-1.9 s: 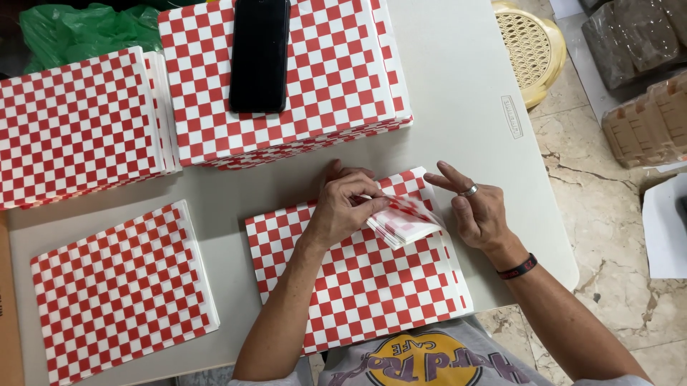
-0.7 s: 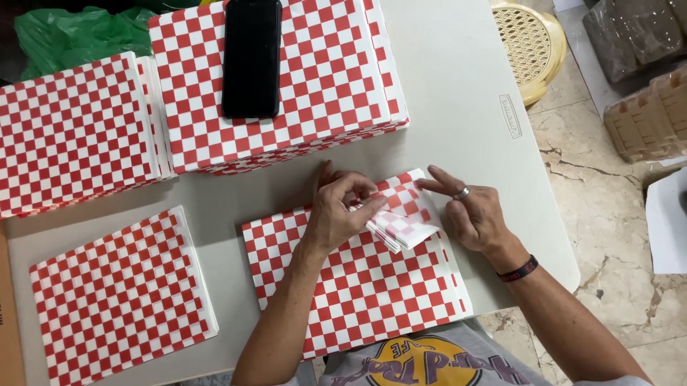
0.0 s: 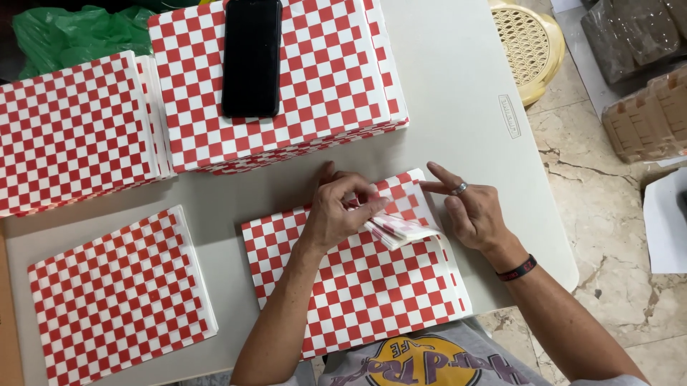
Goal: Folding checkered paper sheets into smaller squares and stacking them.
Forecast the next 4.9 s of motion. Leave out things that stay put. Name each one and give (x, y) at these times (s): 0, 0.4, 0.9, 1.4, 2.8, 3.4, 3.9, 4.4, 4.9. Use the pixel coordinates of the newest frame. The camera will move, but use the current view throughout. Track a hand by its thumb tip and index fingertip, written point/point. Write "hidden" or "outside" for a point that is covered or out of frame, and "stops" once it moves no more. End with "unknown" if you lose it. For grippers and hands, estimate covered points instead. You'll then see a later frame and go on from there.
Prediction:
right hand: (457, 199)/(434, 165) (442, 208)/(418, 176) (441, 204)/(420, 171) (446, 198)/(430, 165) (430, 198)/(405, 188) (424, 197)/(406, 183) (421, 201)/(402, 186) (432, 179)/(431, 145) (412, 190)/(424, 145)

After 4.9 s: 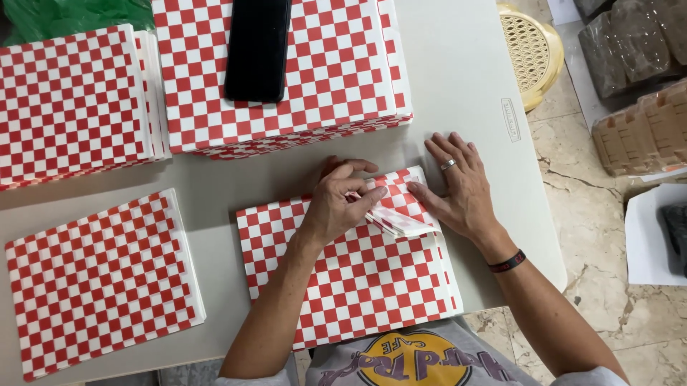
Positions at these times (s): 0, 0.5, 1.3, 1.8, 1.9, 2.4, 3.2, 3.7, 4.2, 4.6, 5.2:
bunch of red checkered paper sheets: (349, 263) (349, 261) (350, 261) (350, 261) (351, 262) (349, 263) (350, 269) (362, 283) (335, 222) (502, 159) (512, 203)
left hand: (384, 193)/(370, 206) (377, 184)/(368, 206) (386, 192)/(369, 202) (387, 193)/(367, 205) (387, 192)/(367, 204) (382, 187)/(366, 202) (300, 290)/(249, 261) (247, 300)/(256, 295) (260, 264)/(256, 242) (332, 243)/(324, 200) (349, 225)/(323, 180)
right hand: (411, 187)/(425, 142) (420, 176)/(426, 141) (423, 171)/(427, 141) (413, 179)/(426, 142) (429, 170)/(428, 142) (417, 202)/(419, 203) (419, 232)/(413, 230) (471, 249)/(467, 237) (449, 256)/(439, 223) (601, 178)/(602, 175) (585, 220)/(578, 222)

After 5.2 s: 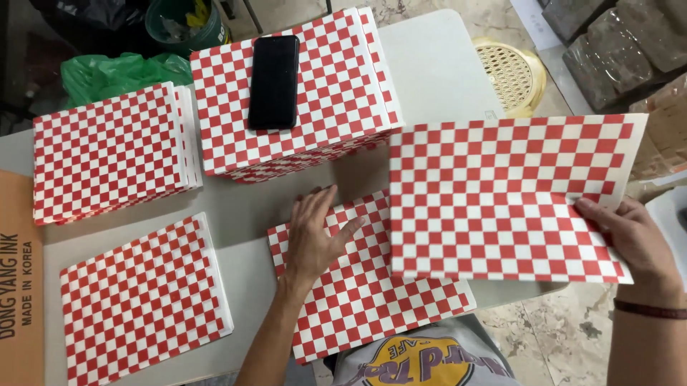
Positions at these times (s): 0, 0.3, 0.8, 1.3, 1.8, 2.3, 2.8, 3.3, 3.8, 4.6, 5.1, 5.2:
black smartphone: (274, 83) (274, 83) (274, 83) (274, 83) (279, 73) (269, 178) (307, 260) (304, 269) stops
bunch of red checkered paper sheets: (510, 199) (430, 231) (377, 232) (417, 249) (414, 243) (457, 233) (502, 184) (317, 89) (295, 83) stops
left hand: (360, 224)/(335, 188) (348, 240)/(358, 235) (317, 267)/(309, 248) (330, 263)/(329, 255) (311, 87)/(254, 41) (295, 198)/(236, 147) (330, 258)/(274, 221) (208, 102)/(203, 90) (207, 82)/(202, 74) (249, 127)/(200, 77) (259, 170)/(209, 103) (261, 179)/(201, 107)
right hand: (578, 206)/(574, 209) (502, 221)/(496, 221) (475, 262)/(454, 230) (474, 240)/(471, 251) (474, 236)/(477, 237) (520, 230)/(515, 231) (590, 211)/(584, 200) (394, 72)/(403, 72) (348, 56)/(353, 53) (382, 22)/(388, 33) (372, 25)/(377, 34) (370, 8)/(389, 32)

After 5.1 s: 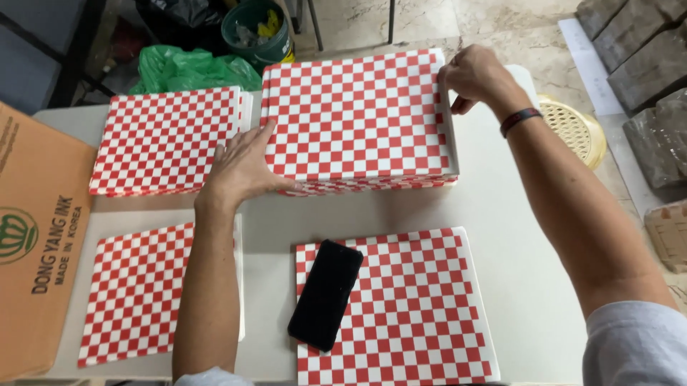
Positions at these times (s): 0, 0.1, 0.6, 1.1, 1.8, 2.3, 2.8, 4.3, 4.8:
black smartphone: (325, 294) (325, 294) (334, 283) (316, 103) (332, 98) (335, 104) (328, 112) stops
left hand: (304, 190)/(272, 118) (305, 199)/(265, 121) (353, 299)/(322, 250) (331, 117)/(309, 81) (345, 111)/(324, 62) (355, 115)/(328, 75) (321, 266)/(289, 235) (428, 234)/(427, 251) (435, 252)/(419, 257)
right hand: (442, 73)/(445, 82) (445, 57)/(458, 83) (494, 198)/(497, 179) (510, 192)/(514, 174) (510, 194)/(512, 175) (506, 195)/(508, 178) (482, 224)/(478, 214) (469, 228)/(478, 202) (447, 244)/(466, 205)

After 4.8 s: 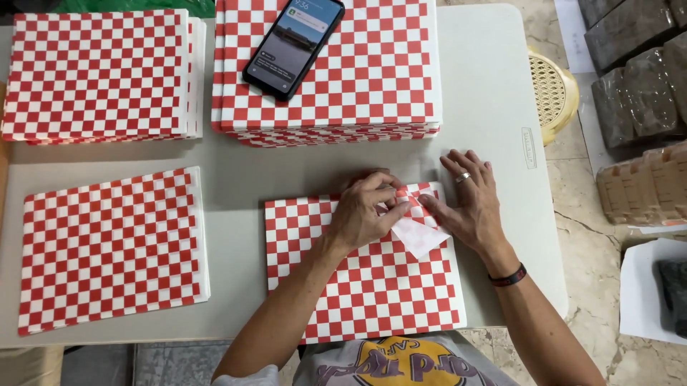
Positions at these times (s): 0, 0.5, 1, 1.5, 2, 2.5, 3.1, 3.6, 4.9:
left hand: (409, 208)/(392, 213) (400, 193)/(384, 220) (408, 206)/(390, 212) (400, 199)/(391, 213) (407, 205)/(387, 214) (402, 199)/(383, 217) (400, 201)/(393, 214) (408, 206)/(398, 213) (405, 200)/(406, 186)
right hand: (421, 199)/(442, 159) (432, 195)/(448, 158) (421, 197)/(446, 158) (431, 192)/(449, 158) (422, 197)/(443, 159) (423, 192)/(440, 157) (441, 192)/(450, 159) (428, 207)/(449, 162) (335, 42)/outside

